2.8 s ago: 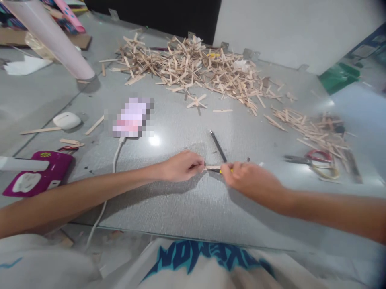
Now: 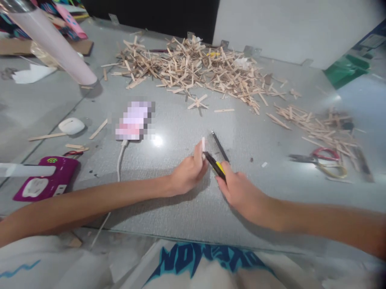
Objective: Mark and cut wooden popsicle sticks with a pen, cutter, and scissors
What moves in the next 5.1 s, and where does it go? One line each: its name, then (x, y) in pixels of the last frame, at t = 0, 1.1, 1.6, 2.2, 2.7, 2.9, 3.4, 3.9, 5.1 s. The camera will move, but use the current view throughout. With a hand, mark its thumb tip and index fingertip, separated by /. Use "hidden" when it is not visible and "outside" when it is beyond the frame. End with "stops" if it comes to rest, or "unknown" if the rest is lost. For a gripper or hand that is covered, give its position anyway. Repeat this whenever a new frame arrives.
yellow and black utility knife: (218, 168) (219, 166) (226, 168) (236, 172) (234, 163) (232, 165) (229, 167) (229, 168) (237, 158)
wooden popsicle stick: (203, 149) (203, 149) (206, 149) (211, 159) (211, 160) (211, 160) (210, 159) (211, 158) (209, 144)
left hand: (207, 162)/(208, 142) (206, 162)/(207, 142) (210, 162)/(211, 144) (210, 158)/(210, 164) (206, 160)/(202, 170) (205, 161)/(201, 171) (205, 160)/(199, 170) (205, 161)/(199, 172) (211, 157)/(208, 141)
right hand: (219, 175)/(217, 174) (218, 174)/(217, 177) (222, 174)/(222, 178) (238, 181)/(228, 172) (238, 166)/(234, 163) (241, 170)/(235, 168) (247, 169)/(232, 164) (250, 167)/(233, 162) (232, 166)/(235, 170)

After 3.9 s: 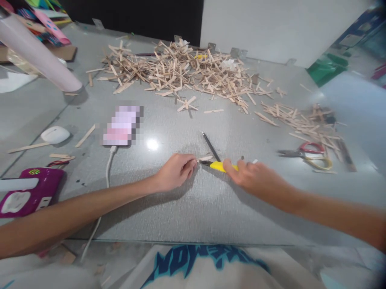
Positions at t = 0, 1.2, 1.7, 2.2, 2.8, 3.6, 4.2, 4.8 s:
yellow and black utility knife: (221, 167) (227, 157) (225, 159) (226, 163) (217, 162) (221, 163) (222, 164) (230, 170)
wooden popsicle stick: (203, 158) (200, 145) (196, 148) (199, 148) (191, 145) (194, 156) (195, 159) (204, 174)
left hand: (197, 162)/(192, 173) (202, 158)/(198, 142) (199, 161)/(200, 139) (198, 163)/(201, 141) (197, 153)/(200, 145) (205, 168)/(195, 155) (203, 170)/(196, 158) (201, 160)/(200, 168)
right hand: (240, 164)/(225, 161) (223, 165)/(227, 169) (218, 166)/(225, 173) (221, 163)/(227, 177) (212, 164)/(219, 176) (221, 169)/(234, 178) (223, 171)/(235, 178) (232, 176)/(240, 185)

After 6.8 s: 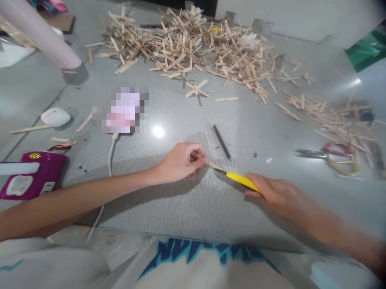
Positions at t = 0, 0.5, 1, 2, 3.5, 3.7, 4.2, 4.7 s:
yellow and black utility knife: (240, 180) (239, 177) (240, 176) (238, 176) (231, 171) (231, 163) (235, 159) (233, 168)
wooden popsicle stick: (212, 165) (214, 164) (214, 164) (214, 163) (213, 160) (211, 156) (212, 151) (204, 143)
left hand: (210, 161)/(204, 166) (209, 162)/(204, 169) (209, 161)/(204, 169) (207, 162)/(204, 172) (207, 157)/(199, 170) (205, 156)/(199, 168) (209, 149)/(204, 160) (211, 157)/(208, 132)
right hand: (247, 190)/(244, 184) (249, 187)/(241, 177) (247, 187)/(242, 177) (249, 184)/(243, 175) (256, 175)/(244, 173) (254, 167)/(244, 167) (247, 166)/(243, 165) (234, 176)/(236, 186)

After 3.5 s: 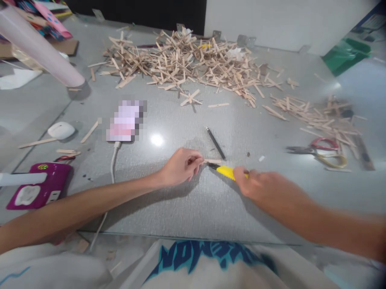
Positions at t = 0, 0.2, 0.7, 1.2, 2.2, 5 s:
yellow and black utility knife: (228, 172) (228, 164) (230, 160) (229, 169) (224, 163) (215, 155)
wooden popsicle stick: (209, 161) (207, 157) (207, 153) (200, 146) (198, 148) (189, 137)
left hand: (204, 159)/(197, 172) (202, 158)/(197, 170) (205, 151)/(201, 162) (207, 158)/(203, 136) (205, 163)/(202, 138) (193, 152)/(189, 129)
right hand: (251, 172)/(240, 172) (249, 166)/(239, 167) (242, 165)/(238, 165) (228, 173)/(232, 183) (220, 173)/(232, 185) unknown

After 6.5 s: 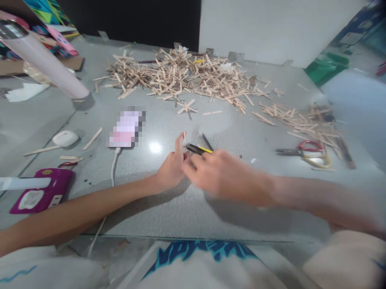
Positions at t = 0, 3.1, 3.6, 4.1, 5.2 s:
yellow and black utility knife: (204, 153) (204, 153) (204, 153) (204, 153) (217, 161)
wooden popsicle stick: (184, 143) (185, 157) (185, 157) (185, 157) (193, 156)
left hand: (187, 158)/(185, 135) (217, 67)/(222, 60) unknown
right hand: (200, 167)/(192, 171) (207, 125)/(204, 126) unknown

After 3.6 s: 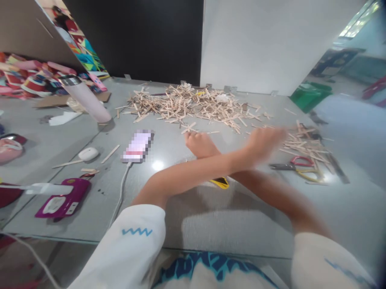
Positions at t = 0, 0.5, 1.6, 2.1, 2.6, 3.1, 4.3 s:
yellow and black utility knife: (218, 182) (218, 182) (211, 169) (211, 172) (214, 170) (214, 168) (252, 161)
wooden popsicle stick: (187, 171) (187, 171) (194, 170) (198, 179) (200, 176) (194, 173) (192, 173)

